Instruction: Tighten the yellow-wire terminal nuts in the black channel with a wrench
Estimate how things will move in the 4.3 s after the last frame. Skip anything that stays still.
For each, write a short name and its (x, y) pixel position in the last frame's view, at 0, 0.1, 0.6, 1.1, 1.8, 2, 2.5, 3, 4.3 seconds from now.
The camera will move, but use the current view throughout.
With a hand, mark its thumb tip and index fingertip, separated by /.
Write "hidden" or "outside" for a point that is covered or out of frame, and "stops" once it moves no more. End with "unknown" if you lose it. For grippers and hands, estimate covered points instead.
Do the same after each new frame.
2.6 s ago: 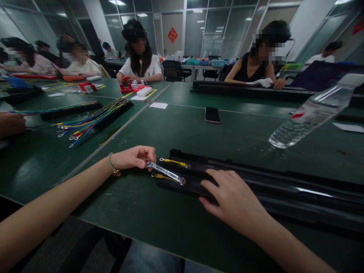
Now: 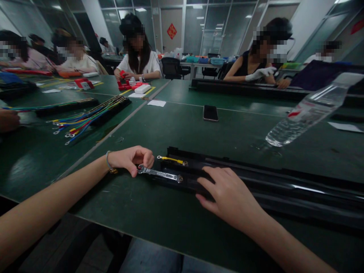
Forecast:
silver combination wrench: (160, 174) (160, 175) (164, 169) (166, 167) (161, 175) (161, 172) (166, 167) (159, 176) (163, 169)
left hand: (136, 178)/(143, 167) (136, 180)/(143, 168) (145, 162)/(150, 158) (148, 157)/(152, 155) (135, 181)/(143, 168) (140, 172)/(146, 163) (148, 158)/(152, 155) (134, 184)/(141, 171) (142, 167)/(148, 160)

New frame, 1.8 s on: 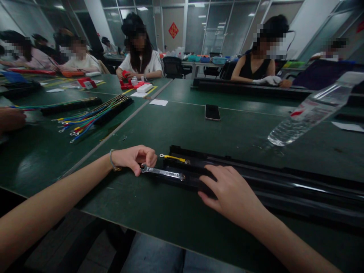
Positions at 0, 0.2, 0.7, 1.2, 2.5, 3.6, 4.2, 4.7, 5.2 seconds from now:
silver combination wrench: (163, 173) (164, 170) (168, 165) (162, 174) (165, 168) (168, 165) (164, 171) (163, 171) (168, 165)
left hand: (138, 178)/(145, 166) (143, 169)/(149, 162) (151, 157)/(154, 153) (137, 181)/(144, 169) (145, 165)/(151, 158) (152, 156)/(155, 152) (142, 172)/(148, 162) (141, 175)/(147, 165) (152, 157)/(153, 154)

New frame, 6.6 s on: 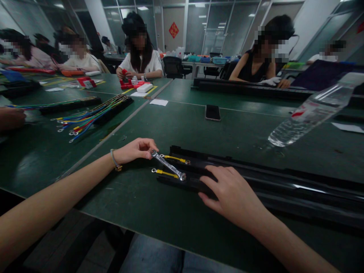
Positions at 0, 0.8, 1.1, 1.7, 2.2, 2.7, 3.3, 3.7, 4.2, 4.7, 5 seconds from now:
silver combination wrench: (168, 165) (164, 172) (163, 173) (169, 164) (164, 170) (164, 172) (168, 166) (167, 167) (165, 170) stops
left hand: (152, 157)/(154, 153) (141, 177)/(147, 165) (139, 179)/(145, 166) (153, 157)/(155, 153) (143, 173)/(148, 162) (140, 178)/(146, 166) (151, 158)/(154, 155) (149, 162)/(154, 157) (142, 173)/(148, 163) (143, 172)/(148, 162) (144, 170)/(150, 161)

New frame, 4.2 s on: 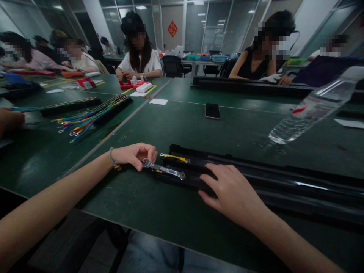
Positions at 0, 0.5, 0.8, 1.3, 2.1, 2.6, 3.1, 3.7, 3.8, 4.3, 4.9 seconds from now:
left hand: (142, 172)/(148, 162) (143, 171)/(148, 161) (143, 169)/(149, 161) (147, 163)/(149, 162) (146, 166)/(152, 160) (145, 167)/(151, 160) (146, 166)/(152, 162) (145, 167)/(151, 162) (145, 168)/(152, 163) stops

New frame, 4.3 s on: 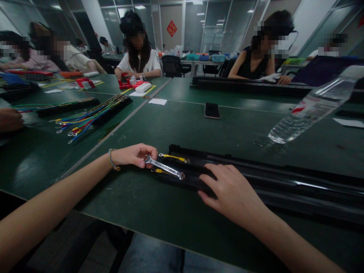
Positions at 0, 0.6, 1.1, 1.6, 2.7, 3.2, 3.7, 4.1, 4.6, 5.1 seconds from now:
left hand: (145, 168)/(151, 164) (147, 167)/(151, 165) (147, 167)/(153, 160) (150, 153)/(158, 153) (140, 170)/(148, 165) (146, 157)/(153, 156) (145, 161)/(151, 158) (140, 172)/(148, 166) (142, 169)/(150, 165) (144, 164)/(152, 163)

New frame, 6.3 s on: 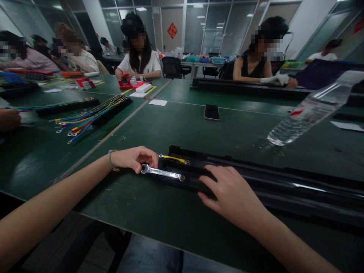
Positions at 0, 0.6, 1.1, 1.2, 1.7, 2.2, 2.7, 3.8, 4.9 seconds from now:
silver combination wrench: (163, 173) (163, 172) (164, 171) (164, 171) (163, 173) (163, 170) (167, 165) (162, 173) (167, 165)
left hand: (139, 174)/(154, 170) (142, 171)/(155, 171) (143, 168)/(155, 171) (143, 168)/(155, 171) (138, 177)/(156, 167) (142, 169)/(150, 165) (150, 153)/(158, 153) (141, 174)/(147, 168) (150, 155)/(156, 154)

